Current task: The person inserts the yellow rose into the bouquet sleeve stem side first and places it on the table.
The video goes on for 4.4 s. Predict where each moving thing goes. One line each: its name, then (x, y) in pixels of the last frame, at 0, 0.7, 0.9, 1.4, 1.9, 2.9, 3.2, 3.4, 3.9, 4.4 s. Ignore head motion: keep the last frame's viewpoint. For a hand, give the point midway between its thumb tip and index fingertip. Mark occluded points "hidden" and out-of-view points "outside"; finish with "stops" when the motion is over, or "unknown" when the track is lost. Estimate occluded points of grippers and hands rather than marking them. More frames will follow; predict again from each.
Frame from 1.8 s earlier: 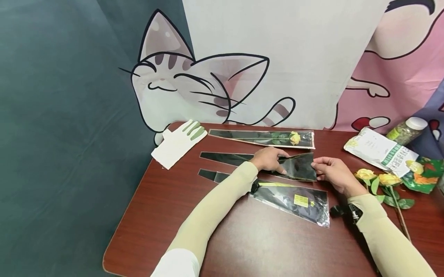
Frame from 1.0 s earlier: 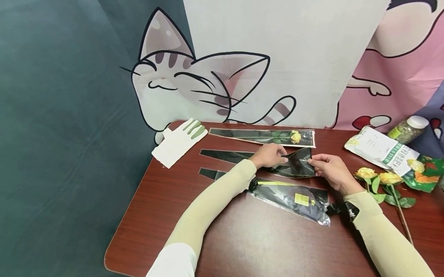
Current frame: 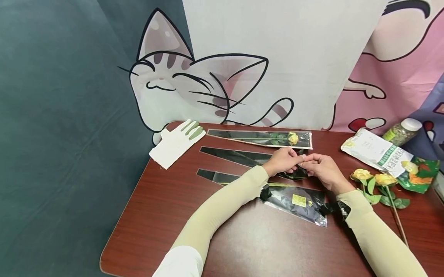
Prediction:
right hand: (301, 164) (303, 162) (304, 162) (303, 164) (303, 163) (335, 171) (353, 180) (363, 189) (371, 209) (367, 220)

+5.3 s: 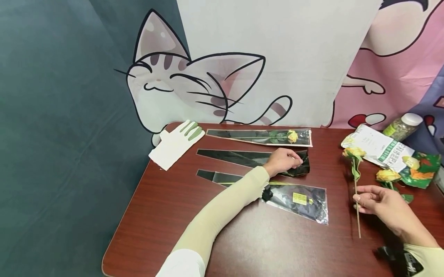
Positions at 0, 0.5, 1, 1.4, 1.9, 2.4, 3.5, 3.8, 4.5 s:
yellow rose: (356, 178) (348, 158) (347, 142) (351, 136) (351, 137) (351, 139) (348, 144) (342, 145) (335, 144)
left hand: (302, 163) (303, 163) (303, 163) (303, 163) (303, 161) (305, 161) (307, 156) stops
right hand: (353, 196) (339, 176) (335, 158) (336, 147) (329, 147) (327, 149) (321, 149) (318, 151) (318, 148)

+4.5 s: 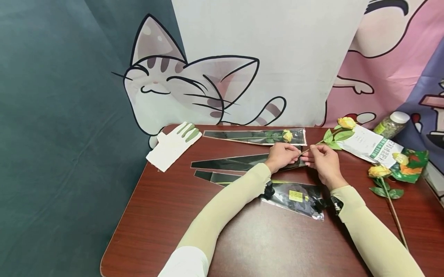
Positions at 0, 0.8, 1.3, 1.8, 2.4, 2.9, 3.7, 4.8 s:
yellow rose: (326, 139) (328, 137) (328, 142) (322, 144) (322, 147) (324, 149) (313, 151) (316, 149)

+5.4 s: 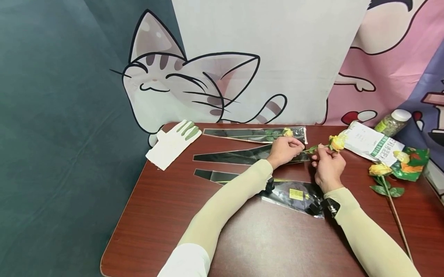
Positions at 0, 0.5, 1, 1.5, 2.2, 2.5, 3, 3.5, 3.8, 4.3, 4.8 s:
yellow rose: (313, 149) (308, 151) (302, 152) (299, 153) (299, 152) (299, 152) (299, 152) (297, 153) (296, 154) (294, 155) (290, 155)
right hand: (321, 146) (315, 148) (308, 149) (305, 150) (315, 149) (326, 141) (322, 142) (319, 145) (317, 146) (311, 148) (307, 150)

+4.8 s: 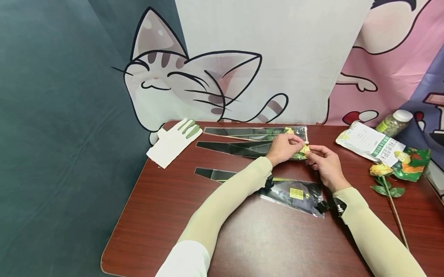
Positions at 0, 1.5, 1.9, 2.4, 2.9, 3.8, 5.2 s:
right hand: (308, 150) (299, 155) (301, 156) (300, 157) (297, 158) (297, 159) (294, 161)

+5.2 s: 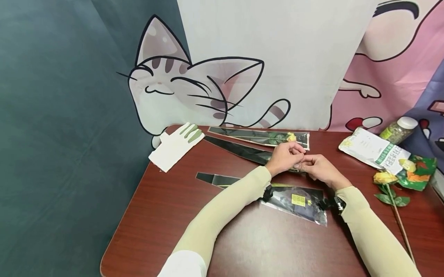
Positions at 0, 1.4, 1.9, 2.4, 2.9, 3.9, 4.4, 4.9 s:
yellow rose: (289, 167) (287, 167) (277, 166) (275, 164) stops
left hand: (305, 154) (306, 154) (297, 147) (292, 148) (293, 150) (293, 148) (287, 145) (281, 152)
right hand: (296, 167) (302, 158) (300, 156) (302, 153) (306, 159) (300, 160) (304, 158) (315, 161)

